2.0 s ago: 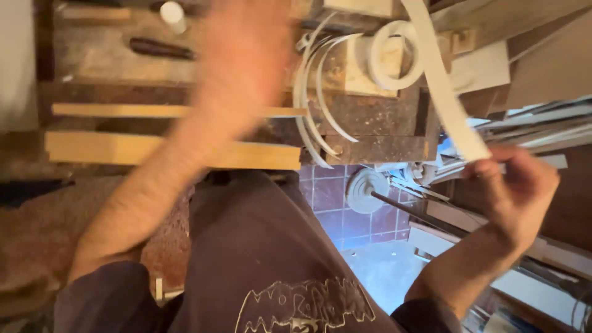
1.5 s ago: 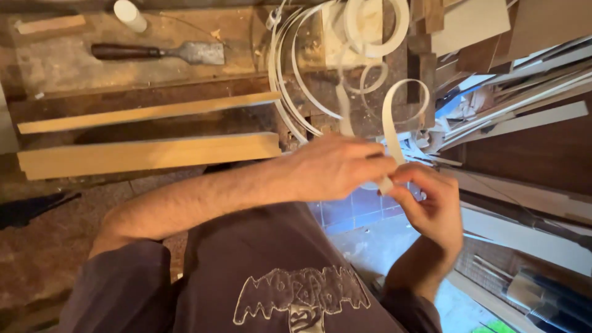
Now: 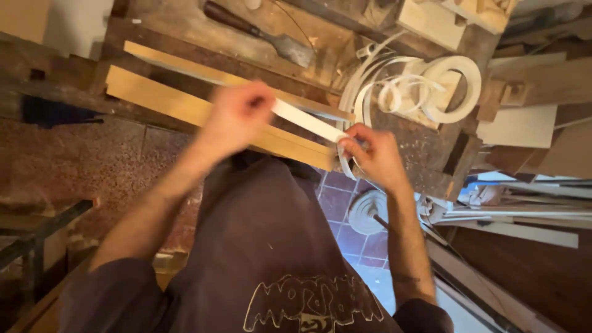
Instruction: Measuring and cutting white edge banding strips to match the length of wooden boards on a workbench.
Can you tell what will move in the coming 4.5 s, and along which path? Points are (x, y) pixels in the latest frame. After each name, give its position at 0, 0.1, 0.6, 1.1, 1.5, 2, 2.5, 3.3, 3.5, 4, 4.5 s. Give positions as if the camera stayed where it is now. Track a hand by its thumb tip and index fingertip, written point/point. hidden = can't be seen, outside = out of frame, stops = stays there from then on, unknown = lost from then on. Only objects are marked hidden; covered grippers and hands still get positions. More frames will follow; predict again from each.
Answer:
white edge banding strip: (305, 120) (275, 93) (234, 80) (237, 80) (237, 80) (236, 82) (412, 134) (447, 104) (446, 102) hidden hidden
white edge banding strip: hidden hidden hidden hidden hidden hidden hidden hidden hidden (430, 188) (373, 205)
left hand: (273, 103)/(275, 104) (204, 66)/(210, 69) (121, 35)/(118, 39) (121, 39)/(123, 41) (121, 40)/(123, 43) (117, 42)/(117, 45) (395, 123)/(408, 101) (462, 181)/(453, 182) (434, 168)/(427, 164) (416, 219)/(427, 205) (364, 178)/(374, 185)
right hand: (339, 142)/(343, 142) (343, 125)/(348, 131) (349, 114)/(359, 129) (352, 116)/(358, 131) (354, 114)/(358, 127) (356, 114)/(358, 126) (452, 163)/(445, 171) (548, 239)/(527, 239) (587, 276)/(561, 266) (417, 201)/(440, 194) (397, 228)/(382, 209)

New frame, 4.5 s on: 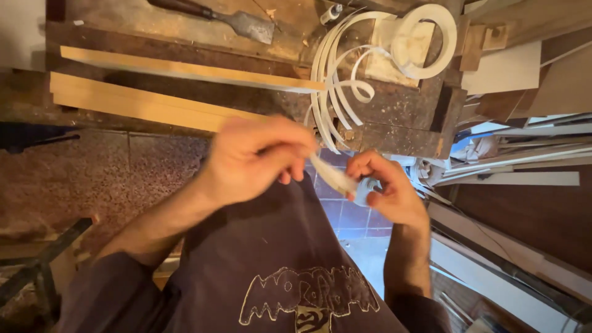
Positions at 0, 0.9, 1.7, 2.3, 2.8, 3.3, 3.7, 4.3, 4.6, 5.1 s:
white edge banding strip: (331, 174) (185, 72) (197, 75) (194, 75) (203, 70) (273, 79) (433, 121) (349, 56) (326, 79) (322, 79)
left hand: (309, 146)/(319, 152) (51, 51)/(51, 50) (59, 53)/(56, 56) (60, 54)/(56, 58) (66, 47)/(54, 35) (419, 138)/(398, 131) (416, 136)/(421, 136) (382, 137)/(380, 144) (366, 152)/(362, 161) (372, 174)/(362, 187)
right hand: (363, 193)/(351, 177) (322, 90)/(334, 102) (322, 89)/(325, 96) (317, 89)/(322, 96) (329, 85)/(334, 95) (411, 140)/(408, 141) (434, 141)/(431, 137) (417, 144)/(416, 141) (403, 154)/(405, 131) (324, 119)/(335, 112)

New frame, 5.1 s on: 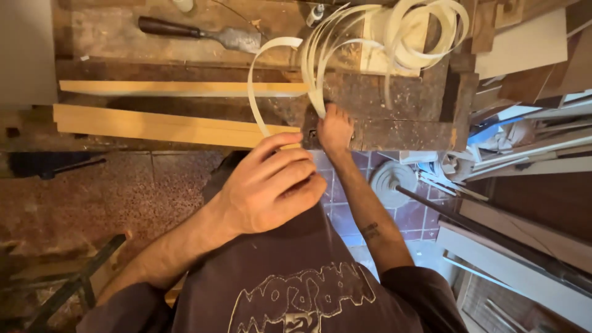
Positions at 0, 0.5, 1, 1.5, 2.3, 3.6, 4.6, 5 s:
bundle of white edge banding strips: (314, 69) (406, 138) (452, 219) (402, 144) (370, 125) (369, 112) (367, 124) (369, 132)
left hand: (320, 169)/(312, 184) (480, 265)/(478, 259) (460, 238)/(471, 204) (407, 154)/(393, 160) (380, 126)/(368, 131) (429, 95)/(412, 92) (401, 58)/(396, 62) (409, 77)/(438, 44)
right hand: (320, 120)/(331, 112) (437, 201)/(435, 198) (453, 229)/(450, 223) (507, 177)/(494, 145) (396, 125)/(395, 105) (362, 123)/(365, 118) (390, 119)/(394, 102) (395, 121)/(402, 98)

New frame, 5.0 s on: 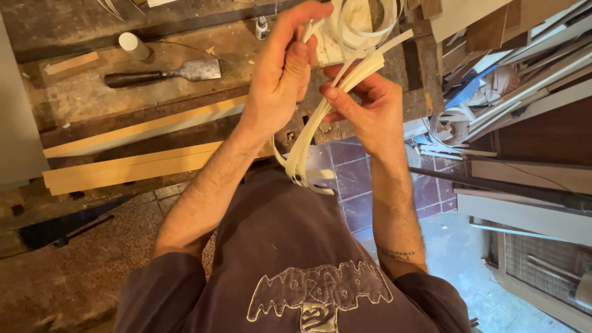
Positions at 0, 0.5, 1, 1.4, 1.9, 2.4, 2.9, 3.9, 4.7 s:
bundle of white edge banding strips: (319, 113) (310, 113) (307, 112) (304, 113) (314, 105) (321, 114) (313, 119) (315, 123) (329, 89)
left hand: (303, 44)/(325, 9) (307, 55)/(333, 18) (323, 68)/(320, 30) (327, 61)/(319, 54) (319, 34)/(301, 38) (317, 30)/(317, 38) (349, 64)/(353, 45) (355, 85)/(344, 73) (371, 14)/(353, 15)
right hand: (326, 92)/(328, 70) (323, 91)/(323, 74) (316, 91)/(317, 74) (309, 95)/(312, 81) (306, 110)/(308, 97) (319, 107)/(323, 100) (319, 110)/(321, 98) (326, 112)/(328, 108) (313, 111)/(316, 91)

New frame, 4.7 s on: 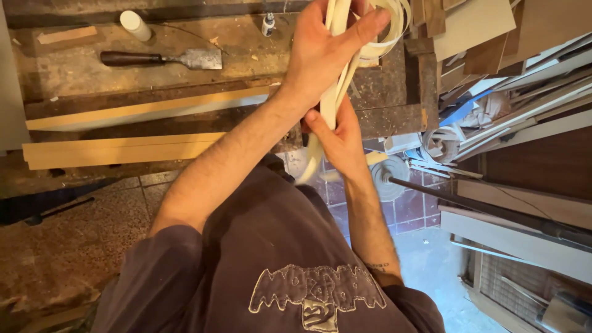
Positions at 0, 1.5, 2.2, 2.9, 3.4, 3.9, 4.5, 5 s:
bundle of white edge banding strips: (331, 93) (323, 55) (321, 65) (307, 57) (294, 59) (296, 64) (297, 65) (303, 71)
left hand: (381, 21)/(363, 21) (346, 41)/(342, 44) (332, 69)/(327, 68) (312, 51)/(305, 50) (292, 56)/(288, 57) (302, 58)/(296, 59) (305, 63)/(298, 65) (306, 56)/(303, 57)
right hand: (313, 113)/(318, 93) (309, 122)/(313, 142) (315, 124)/(315, 139) (336, 116)/(336, 115) (333, 127)/(354, 110) (334, 136)/(352, 120) (339, 131)/(347, 126) (333, 133)/(340, 123)

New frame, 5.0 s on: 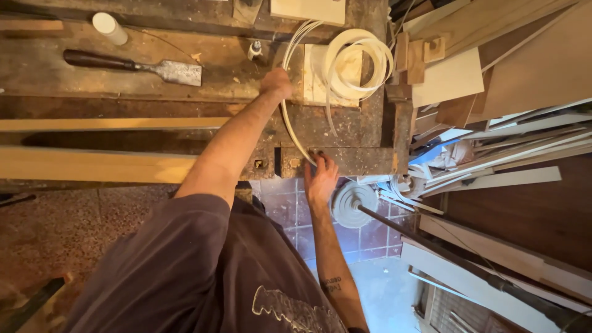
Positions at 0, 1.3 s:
bundle of white edge banding strips: (283, 100) (373, 154)
left hand: (289, 85)/(285, 85) (378, 165)/(375, 161)
right hand: (305, 166)/(313, 157) (364, 197)/(357, 198)

